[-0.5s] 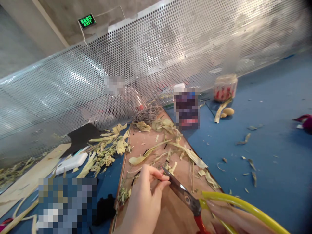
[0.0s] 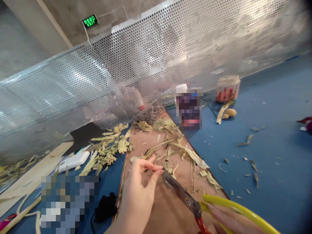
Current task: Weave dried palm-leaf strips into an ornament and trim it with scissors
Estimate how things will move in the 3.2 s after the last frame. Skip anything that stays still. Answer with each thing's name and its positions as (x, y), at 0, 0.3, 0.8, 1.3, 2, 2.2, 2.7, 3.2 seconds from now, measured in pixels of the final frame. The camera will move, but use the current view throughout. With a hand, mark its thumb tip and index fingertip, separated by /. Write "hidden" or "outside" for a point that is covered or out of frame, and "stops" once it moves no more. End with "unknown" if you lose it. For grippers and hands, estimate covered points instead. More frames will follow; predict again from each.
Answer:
scissors with yellow and red handles: hidden hidden (203, 115) (201, 137) (190, 151) (192, 151) (190, 151) (193, 148)
woven palm-leaf ornament: (170, 170) (175, 178) (175, 178) (162, 153) (174, 166) (175, 164) (176, 161) (174, 159)
left hand: (157, 169)/(152, 170) (137, 153)/(135, 149) (162, 174)/(183, 172) (170, 162)/(164, 147) (187, 175)/(164, 145) (183, 168)/(174, 151) (179, 165)/(174, 153) (174, 162)/(172, 155)

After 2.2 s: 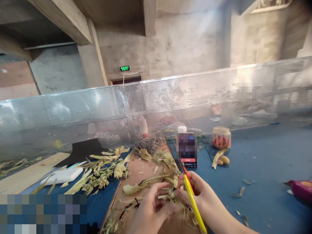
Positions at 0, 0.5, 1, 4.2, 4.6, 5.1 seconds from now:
woven palm-leaf ornament: (171, 197) (172, 194) (171, 191) (163, 198) (161, 198) (160, 199)
left hand: (178, 204)/(172, 185) (175, 200)/(171, 188) (170, 195)/(169, 189) (159, 193)/(161, 192) (158, 191)/(158, 194) (158, 194)/(155, 195)

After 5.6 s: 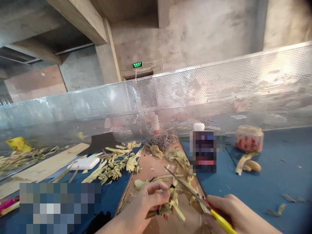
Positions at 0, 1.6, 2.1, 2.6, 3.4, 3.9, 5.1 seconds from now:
scissors with yellow and red handles: (205, 205) hidden hidden hidden (194, 174) (194, 182) (195, 188)
woven palm-leaf ornament: (171, 200) (172, 200) (170, 202) (166, 200) (161, 189) (159, 184) (162, 189)
left hand: (168, 192)/(166, 196) (169, 194)/(167, 194) (170, 197)/(167, 198) (168, 200)/(167, 198) (165, 185)/(167, 177) (161, 181)/(162, 170) (169, 189)/(170, 177)

